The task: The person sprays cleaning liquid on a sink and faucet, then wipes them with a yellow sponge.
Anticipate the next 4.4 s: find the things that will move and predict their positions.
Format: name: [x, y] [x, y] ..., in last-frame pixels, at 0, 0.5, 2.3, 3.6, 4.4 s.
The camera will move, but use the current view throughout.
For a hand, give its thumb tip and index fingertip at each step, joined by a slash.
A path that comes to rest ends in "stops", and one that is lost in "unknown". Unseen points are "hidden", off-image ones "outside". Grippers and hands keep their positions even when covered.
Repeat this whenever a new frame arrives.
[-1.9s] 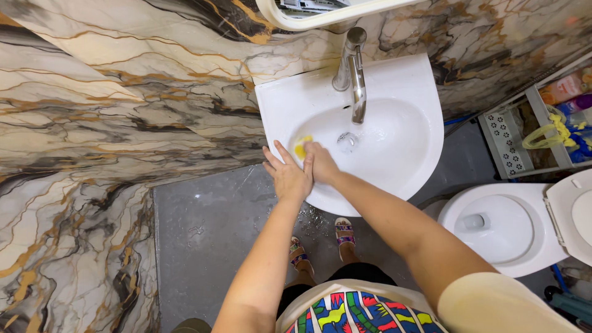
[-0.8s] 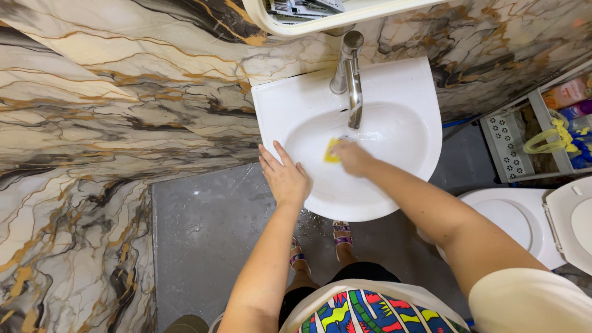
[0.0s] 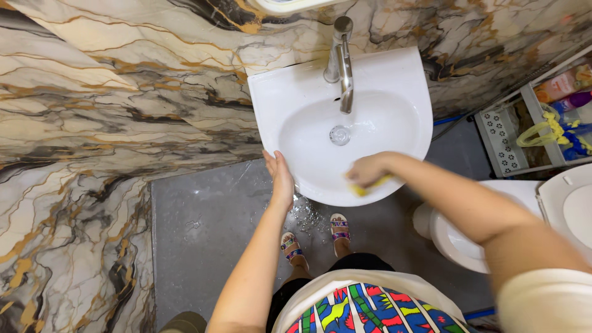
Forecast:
yellow and green sponge: [366, 185] [390, 135] [327, 117] [376, 157] [429, 87]
left hand: [278, 151]/[266, 149] [301, 161]/[256, 143] [280, 153]/[261, 135] [281, 158]/[273, 119] [286, 142]/[270, 118]
right hand: [349, 182]/[353, 180] [393, 145]/[384, 141] [323, 127]/[332, 116] [379, 163]/[380, 162] [424, 94]/[424, 89]

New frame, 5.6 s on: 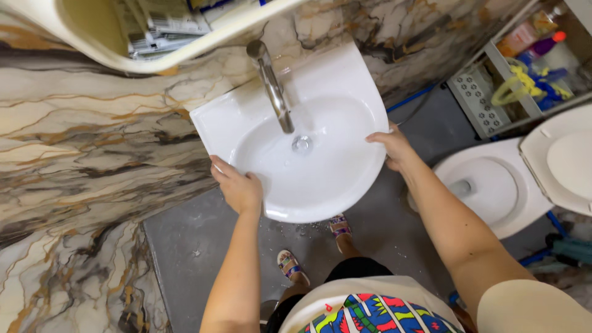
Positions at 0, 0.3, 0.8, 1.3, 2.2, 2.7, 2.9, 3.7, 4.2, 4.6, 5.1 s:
yellow and green sponge: [392, 129] [355, 199] [296, 213] [337, 209] [259, 201] [241, 166] [221, 124] [311, 207] [261, 103] [240, 125] [366, 137]
left hand: [248, 175]/[212, 156] [258, 180]/[224, 173] [264, 204]/[260, 199] [267, 222]/[266, 216] [239, 248]/[239, 241] [235, 262]/[234, 258] [233, 252]/[233, 247] [240, 238]/[239, 232] [226, 249]/[226, 243] [236, 239]/[235, 232] [254, 183]/[212, 167]
right hand: [367, 139]/[367, 123] [349, 175]/[362, 166] [306, 188]/[302, 189] [336, 178]/[350, 180] [276, 219]/[264, 206] [244, 179]/[246, 163] [225, 155]/[223, 137] [312, 234]/[298, 223] [245, 121]/[250, 101] [235, 149]/[237, 132] [358, 158]/[361, 149]

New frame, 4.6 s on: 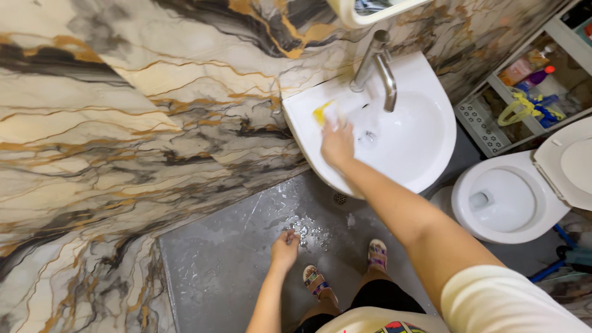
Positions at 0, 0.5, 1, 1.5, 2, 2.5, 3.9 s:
yellow and green sponge: [326, 115] [434, 129] [389, 159] [358, 105] [385, 74] [390, 93] [375, 66]
left hand: [298, 236]/[291, 231] [339, 169]/[298, 153] [331, 152]/[302, 153] [331, 150]/[302, 154] [333, 149]/[305, 152] stops
right hand: [319, 137]/[320, 121] [427, 148]/[427, 141] [388, 160]/[377, 156] [364, 119]/[366, 105] [393, 87]/[387, 81] [399, 94]/[385, 95] [376, 70]/[373, 76]

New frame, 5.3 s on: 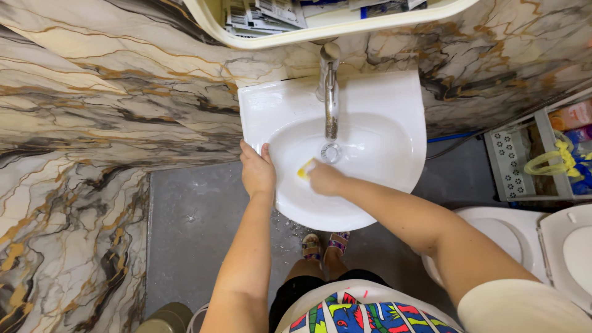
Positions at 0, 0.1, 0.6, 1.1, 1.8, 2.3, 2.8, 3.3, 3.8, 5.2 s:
yellow and green sponge: [307, 169] [324, 156] [356, 161] [341, 159] [330, 143] [322, 137] [325, 137] [320, 141] [332, 142] [323, 142]
metal faucet lever: hidden hidden hidden [335, 66] [351, 60] stops
left hand: [265, 145]/[240, 140] [265, 145]/[240, 141] [280, 130]/[255, 110] [327, 67]/[338, 47] [330, 145]/[320, 135] [321, 158]/[332, 143] [315, 143]/[321, 140] [310, 139]/[320, 138] [300, 141]/[330, 147] [309, 153]/[323, 153]
right hand: [316, 182]/[314, 176] [328, 171]/[322, 157] [336, 170]/[331, 158] [346, 178]/[347, 156] [339, 141]/[332, 126] [323, 147]/[314, 131] [318, 125]/[327, 135] [327, 124]/[314, 145] [323, 147]/[323, 128] [320, 134]/[312, 136]

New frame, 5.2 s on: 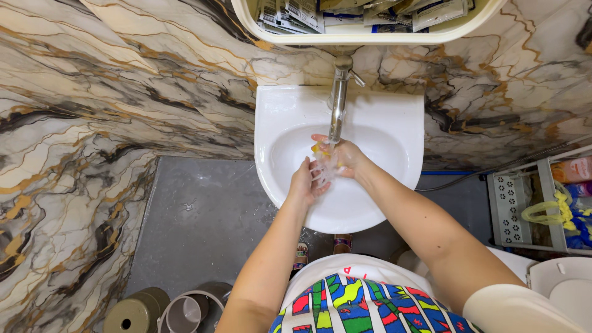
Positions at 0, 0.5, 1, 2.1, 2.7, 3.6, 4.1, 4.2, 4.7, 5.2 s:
yellow and green sponge: [321, 150] [328, 153] [335, 155] [325, 147] [326, 156] [332, 166] [328, 155] [332, 156] [323, 160] [330, 156]
left hand: [307, 158]/[320, 162] [308, 151]/[313, 154] [305, 157]/[307, 158] [307, 151]/[327, 156] [304, 151]/[324, 151] [311, 154]/[328, 162] [312, 145]/[327, 153] [322, 151]/[329, 153] [303, 154]/[318, 158] [300, 158]/[311, 159]
right hand: [320, 142]/[313, 143] [326, 152]/[331, 149] [329, 161]/[333, 159] [323, 148]/[319, 138] [335, 135]/[317, 138] [320, 137]/[326, 152] [323, 175]/[333, 130] [327, 177]/[343, 129] [319, 152]/[316, 146] [323, 130]/[328, 141]

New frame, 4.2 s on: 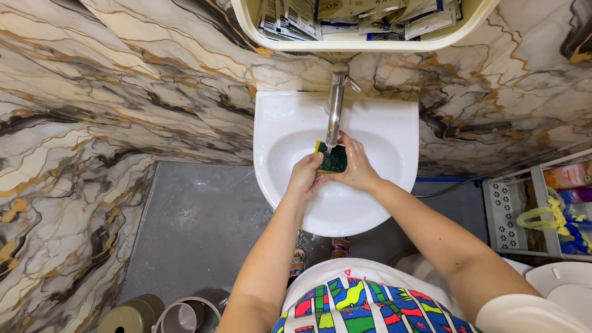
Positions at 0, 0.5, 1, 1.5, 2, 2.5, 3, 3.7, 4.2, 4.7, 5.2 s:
left hand: [320, 154]/[327, 156] [301, 157]/[316, 160] [299, 161]/[310, 161] [307, 155]/[319, 157] [306, 156]/[321, 152] [296, 153]/[306, 151] [298, 156]/[308, 154] [297, 155]/[307, 153] [300, 152]/[310, 151] [312, 156]/[323, 159] [312, 156]/[325, 154]
right hand: [326, 179]/[341, 132] [317, 154]/[315, 149] [322, 133]/[326, 144] [319, 146]/[314, 150] [327, 143]/[322, 143] [329, 176]/[335, 163] [333, 169]/[336, 162] [333, 171]/[334, 164] [336, 139]/[321, 138] [323, 139]/[325, 152] [329, 143]/[319, 143]

